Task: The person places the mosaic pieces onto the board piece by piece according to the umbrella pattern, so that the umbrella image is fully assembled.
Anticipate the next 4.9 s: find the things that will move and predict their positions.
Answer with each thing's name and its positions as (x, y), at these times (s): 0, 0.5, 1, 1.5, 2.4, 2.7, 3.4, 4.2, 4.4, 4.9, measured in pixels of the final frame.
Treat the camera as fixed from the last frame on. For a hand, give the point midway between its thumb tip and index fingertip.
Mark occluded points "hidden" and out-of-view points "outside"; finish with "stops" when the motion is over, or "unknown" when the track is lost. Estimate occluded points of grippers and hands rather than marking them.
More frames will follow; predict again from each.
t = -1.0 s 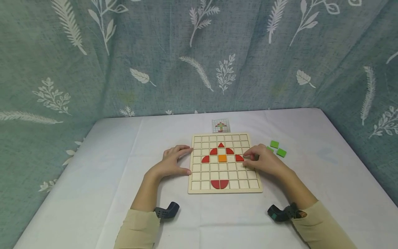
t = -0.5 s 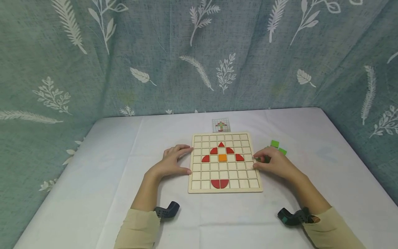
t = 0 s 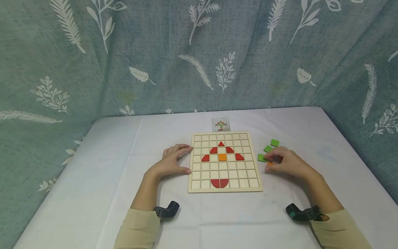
orange square tile: (271, 165) (271, 166) (268, 166) (261, 163) (238, 157) (233, 158) (224, 168) (224, 174) stops
right hand: (257, 164) (262, 167) (260, 167) (253, 165) (230, 158) (225, 159) (216, 169) (215, 174) (216, 174) (223, 164)

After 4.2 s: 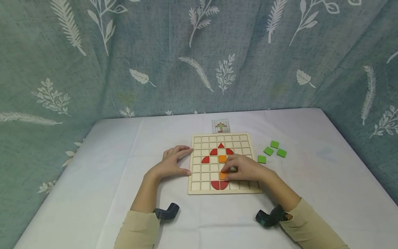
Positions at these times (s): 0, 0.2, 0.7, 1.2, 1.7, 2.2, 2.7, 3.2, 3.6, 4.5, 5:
green square tile: (274, 145) (274, 145) (274, 145) (274, 145) (274, 145) (274, 145) (274, 145) (276, 144) (273, 142) (259, 139) (249, 138)
right hand: (215, 175) (216, 175) (223, 166) (233, 156) (247, 146) (262, 139) (266, 140) (265, 143) (262, 141) (249, 139) (239, 139)

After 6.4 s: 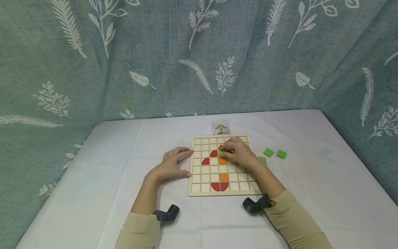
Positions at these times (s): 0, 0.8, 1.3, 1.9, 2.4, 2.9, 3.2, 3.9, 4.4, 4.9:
green square tile: (281, 154) (281, 154) (281, 154) (281, 154) (281, 154) (281, 154) (281, 154) (281, 153) (277, 150) (269, 147)
right hand: (213, 153) (212, 154) (217, 151) (231, 149) (247, 149) (262, 148) (271, 149) (271, 154) (268, 151) (260, 147)

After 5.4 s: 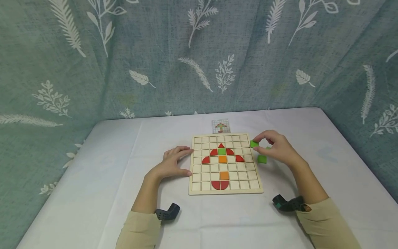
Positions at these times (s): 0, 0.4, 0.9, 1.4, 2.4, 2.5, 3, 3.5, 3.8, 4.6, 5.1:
green square tile: (254, 144) (242, 150) (233, 158) stops
right hand: (246, 145) (235, 150) (226, 159) (225, 160) (224, 160) (224, 160) (226, 157) (234, 156) (240, 153) (257, 146) (259, 150)

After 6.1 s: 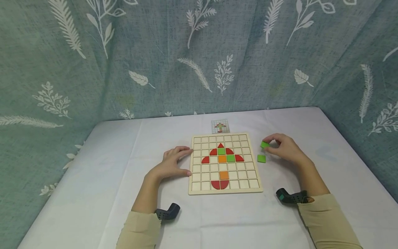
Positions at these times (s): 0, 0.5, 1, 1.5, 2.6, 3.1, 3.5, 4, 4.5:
green square tile: (265, 145) (258, 141) (249, 140) (238, 140) (216, 153) (214, 159) stops
right hand: (256, 145) (250, 142) (241, 141) (229, 141) (208, 154) (206, 160) stops

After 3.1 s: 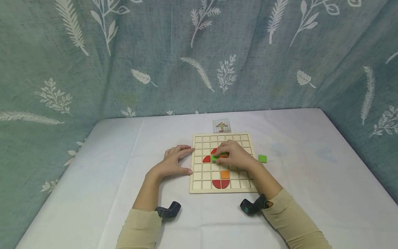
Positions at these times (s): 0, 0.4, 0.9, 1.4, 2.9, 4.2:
right hand: (207, 159) (207, 161) (207, 161) (208, 160) (241, 155) (254, 159)

